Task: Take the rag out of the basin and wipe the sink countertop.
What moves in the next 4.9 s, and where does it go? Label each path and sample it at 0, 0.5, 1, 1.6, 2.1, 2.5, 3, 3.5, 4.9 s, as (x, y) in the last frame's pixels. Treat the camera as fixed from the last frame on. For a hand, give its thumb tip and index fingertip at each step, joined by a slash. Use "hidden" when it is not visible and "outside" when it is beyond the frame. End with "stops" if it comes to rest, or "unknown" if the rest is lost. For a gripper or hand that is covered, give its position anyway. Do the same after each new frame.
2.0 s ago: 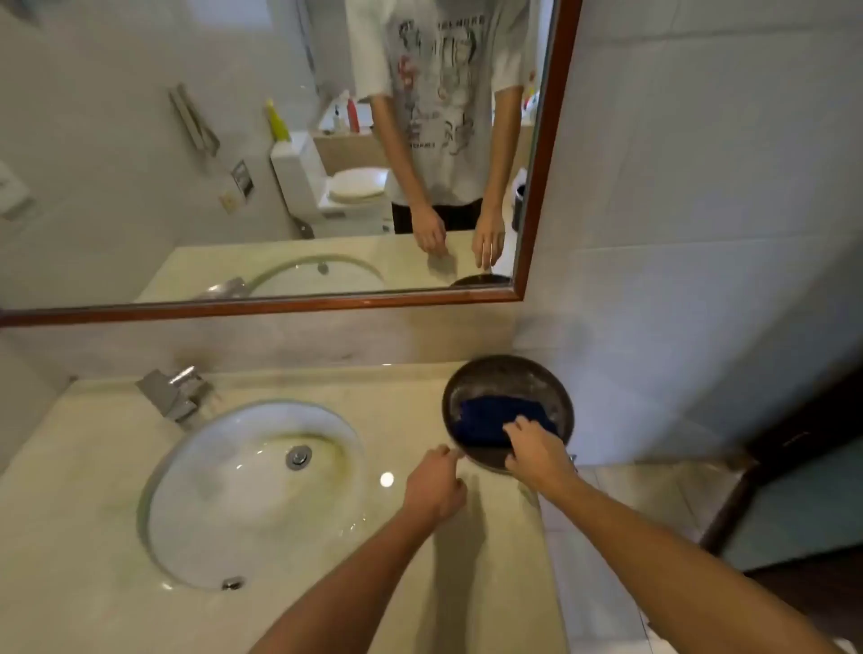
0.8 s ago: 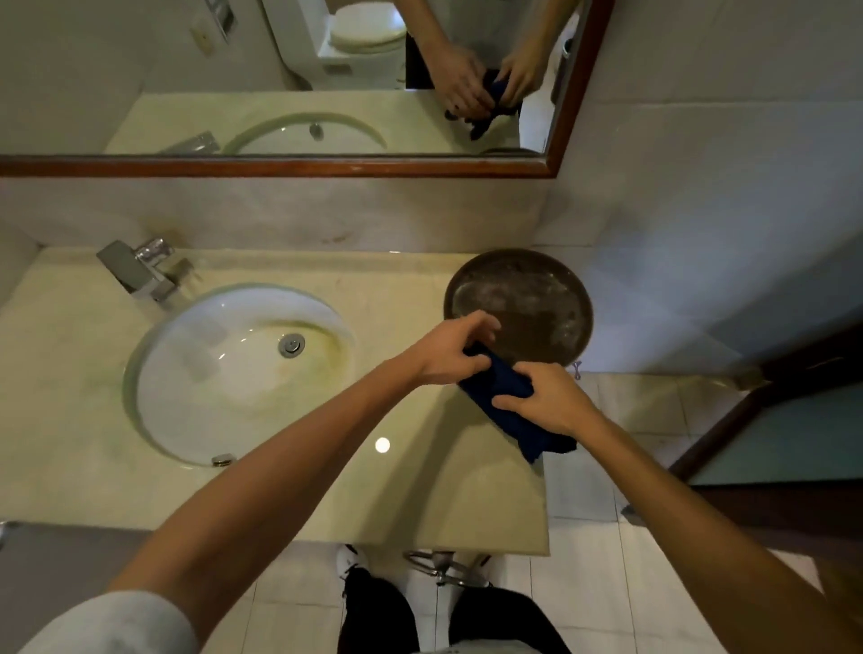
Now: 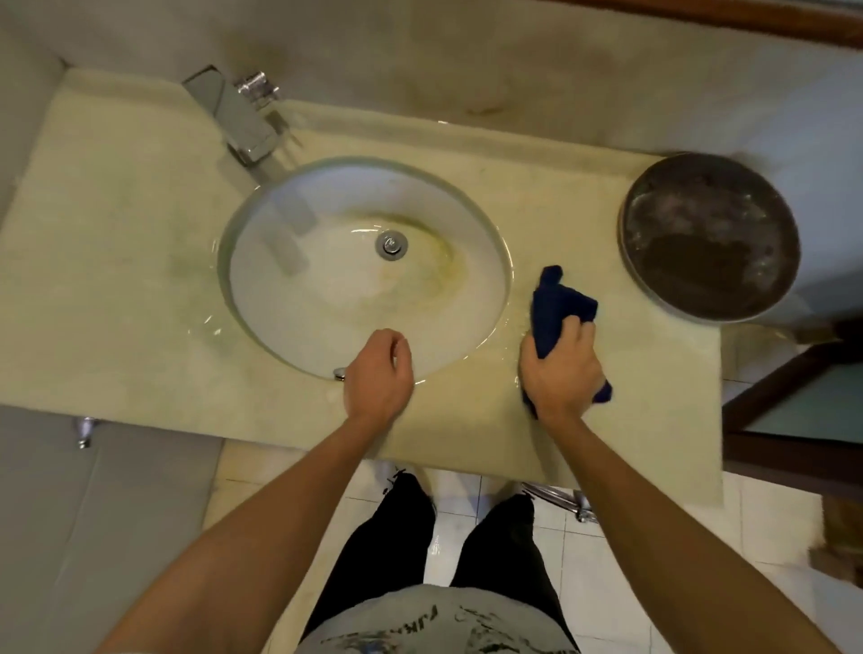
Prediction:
dark blue rag: (564, 328) (548, 305) (713, 411) (560, 401) (380, 307) (691, 392) (526, 370) (523, 335) (456, 123)
left hand: (397, 343)/(403, 350) (394, 340)/(397, 355) (398, 339)/(394, 364) (327, 324)/(337, 325) (304, 316)/(312, 307) (330, 325)/(328, 327) (324, 326)/(326, 330) (326, 325)/(326, 331) (325, 332)/(325, 342)
right hand: (532, 335)/(557, 339) (540, 300)/(557, 290) (691, 419)/(722, 415) (529, 409)/(552, 405) (364, 303)/(380, 308) (673, 393)/(701, 390) (490, 382)/(513, 378) (509, 348)/(526, 340) (487, 138)/(471, 110)

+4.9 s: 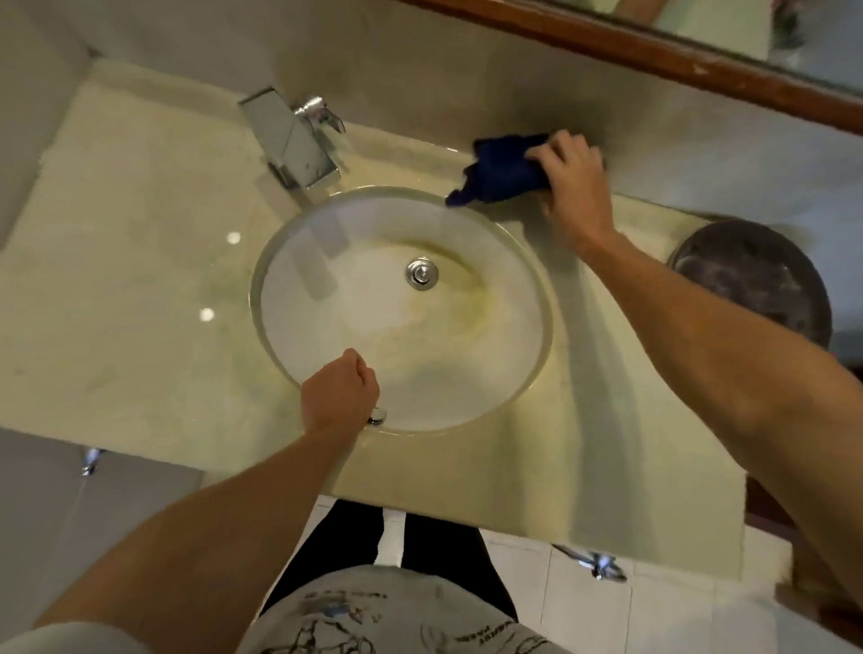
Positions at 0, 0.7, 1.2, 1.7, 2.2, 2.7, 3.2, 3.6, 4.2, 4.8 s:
dark blue rag: (512, 167) (546, 225) (581, 233) (469, 379) (523, 235) (531, 220) (575, 351) (587, 311) (578, 283) (574, 248)
right hand: (546, 190)/(533, 160) (579, 226)/(567, 202) (601, 264)/(603, 230) (469, 408)/(484, 381) (521, 256)/(534, 240) (546, 250)/(543, 221) (582, 342)/(582, 331) (584, 358)/(583, 358) (582, 279)/(588, 276) (579, 226)/(581, 224)

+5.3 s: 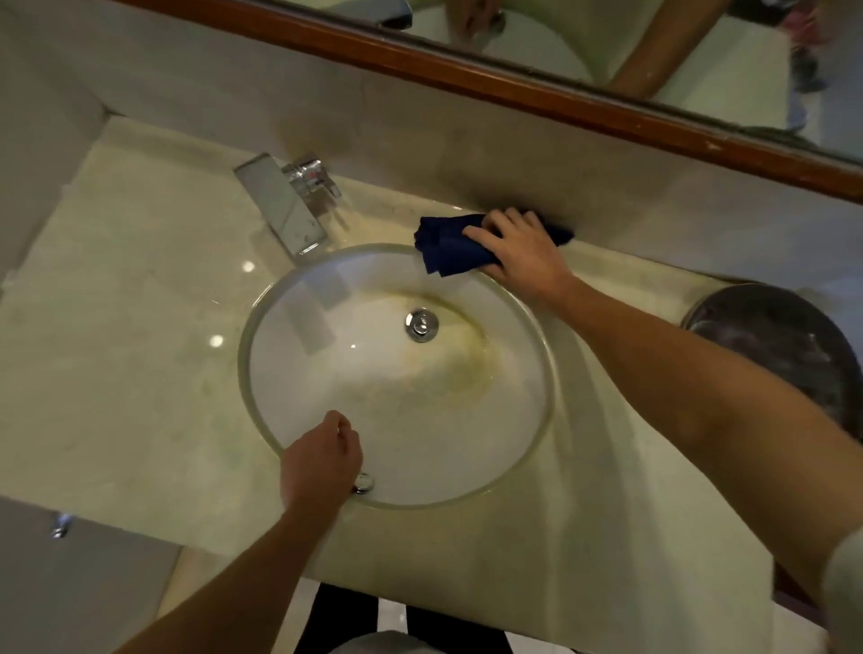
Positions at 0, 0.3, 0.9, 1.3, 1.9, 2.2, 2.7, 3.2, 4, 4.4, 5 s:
dark blue rag: (475, 241) (592, 264) (588, 365) (680, 482) (632, 539) (553, 484) (401, 508) (467, 424) (618, 290) (611, 436) (479, 497)
left hand: (343, 430)/(346, 438) (345, 430)/(347, 438) (344, 428)/(344, 435) (346, 428)/(345, 433) (346, 431)/(344, 433) (346, 432)/(344, 434) (319, 396)/(335, 410) (330, 395)/(342, 398) (362, 416)/(361, 431) (366, 418)/(363, 439) (429, 461)/(428, 439)
right hand: (479, 260)/(472, 228) (596, 291)/(598, 252) (586, 402)/(596, 357) (666, 515)/(699, 477) (605, 540)/(648, 545) (526, 496)/(563, 481) (375, 518)/(413, 505) (464, 419)/(479, 421) (632, 324)/(640, 289) (599, 468)/(618, 430) (475, 495)/(488, 486)

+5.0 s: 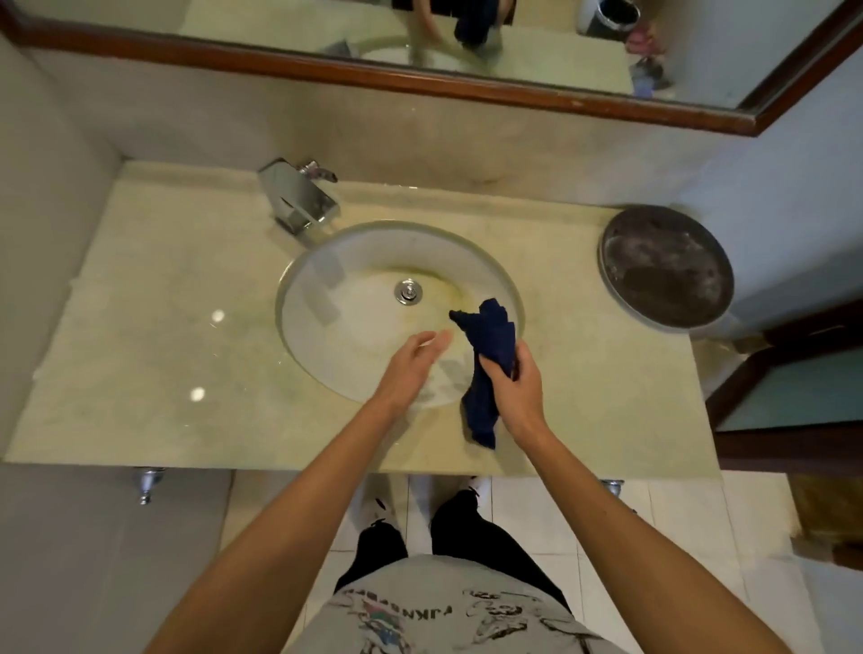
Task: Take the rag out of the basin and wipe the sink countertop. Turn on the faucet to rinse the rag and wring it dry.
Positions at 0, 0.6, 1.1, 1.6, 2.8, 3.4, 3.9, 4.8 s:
dark blue rag: (487, 361) (449, 277) (375, 294) (339, 265) (359, 282) (330, 279) (336, 276) (354, 280)
left hand: (449, 329)/(442, 338) (478, 267)/(457, 253) (392, 285)/(379, 274) (355, 273)/(344, 261) (371, 270)/(342, 268) (340, 268)/(322, 257) (346, 264)/(329, 251) (353, 264)/(354, 260)
right hand: (484, 357)/(491, 349) (435, 334)/(470, 264) (392, 339)/(382, 293) (333, 173)/(338, 171) (348, 288)/(349, 272) (342, 305)/(340, 287) (357, 317)/(347, 284) (357, 210)/(350, 192)

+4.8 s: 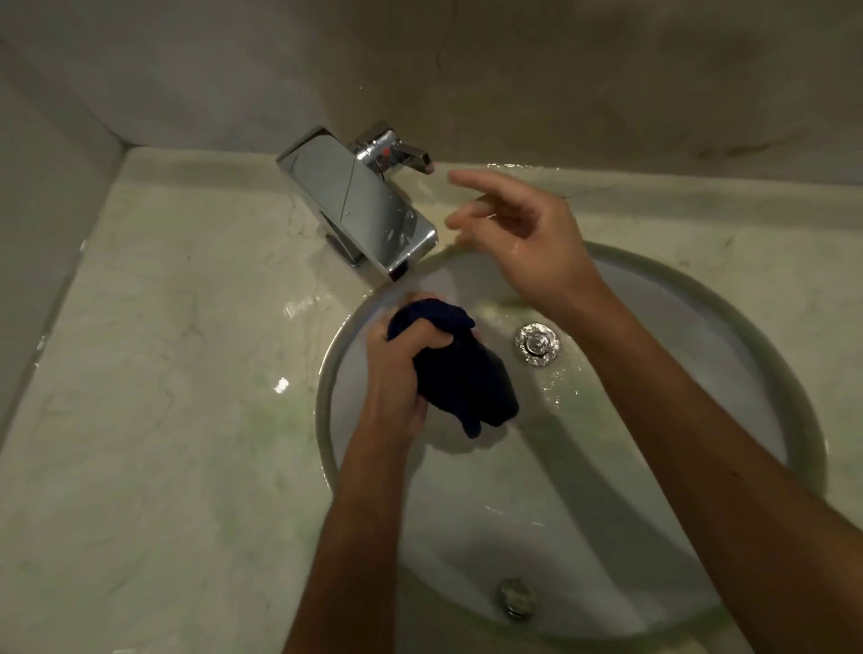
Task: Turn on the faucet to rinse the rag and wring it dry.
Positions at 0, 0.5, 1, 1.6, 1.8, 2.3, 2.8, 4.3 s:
dark blue rag: (454, 367) (559, 383) (584, 418) (542, 399) (537, 410) (552, 418) (544, 440) (516, 416)
left hand: (454, 337)/(456, 323) (492, 303)/(516, 302) (565, 324)/(556, 303) (536, 381)/(536, 360) (542, 364)/(546, 350) (457, 274)/(525, 281) (479, 322)/(504, 335) (508, 372)/(510, 367)

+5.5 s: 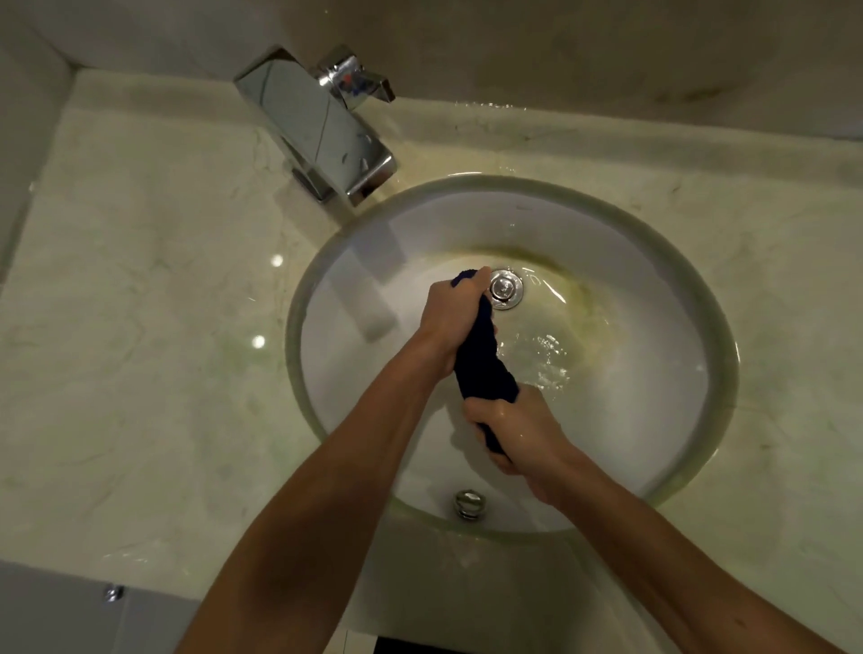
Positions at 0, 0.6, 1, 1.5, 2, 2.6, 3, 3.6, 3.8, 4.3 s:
dark blue rag: (483, 364) (497, 336) (520, 358) (482, 334) (484, 367) (566, 176) (611, 249) outside outside (823, 410)
left hand: (488, 279)/(480, 306) (456, 234)/(501, 244) (529, 321)/(511, 285) (468, 289)/(469, 293) (464, 313)/(458, 303) (474, 162)/(464, 209) (608, 228)/(598, 228) outside outside (850, 355)/(750, 300)
right hand: (472, 421)/(489, 415) (512, 390)/(469, 388) unknown

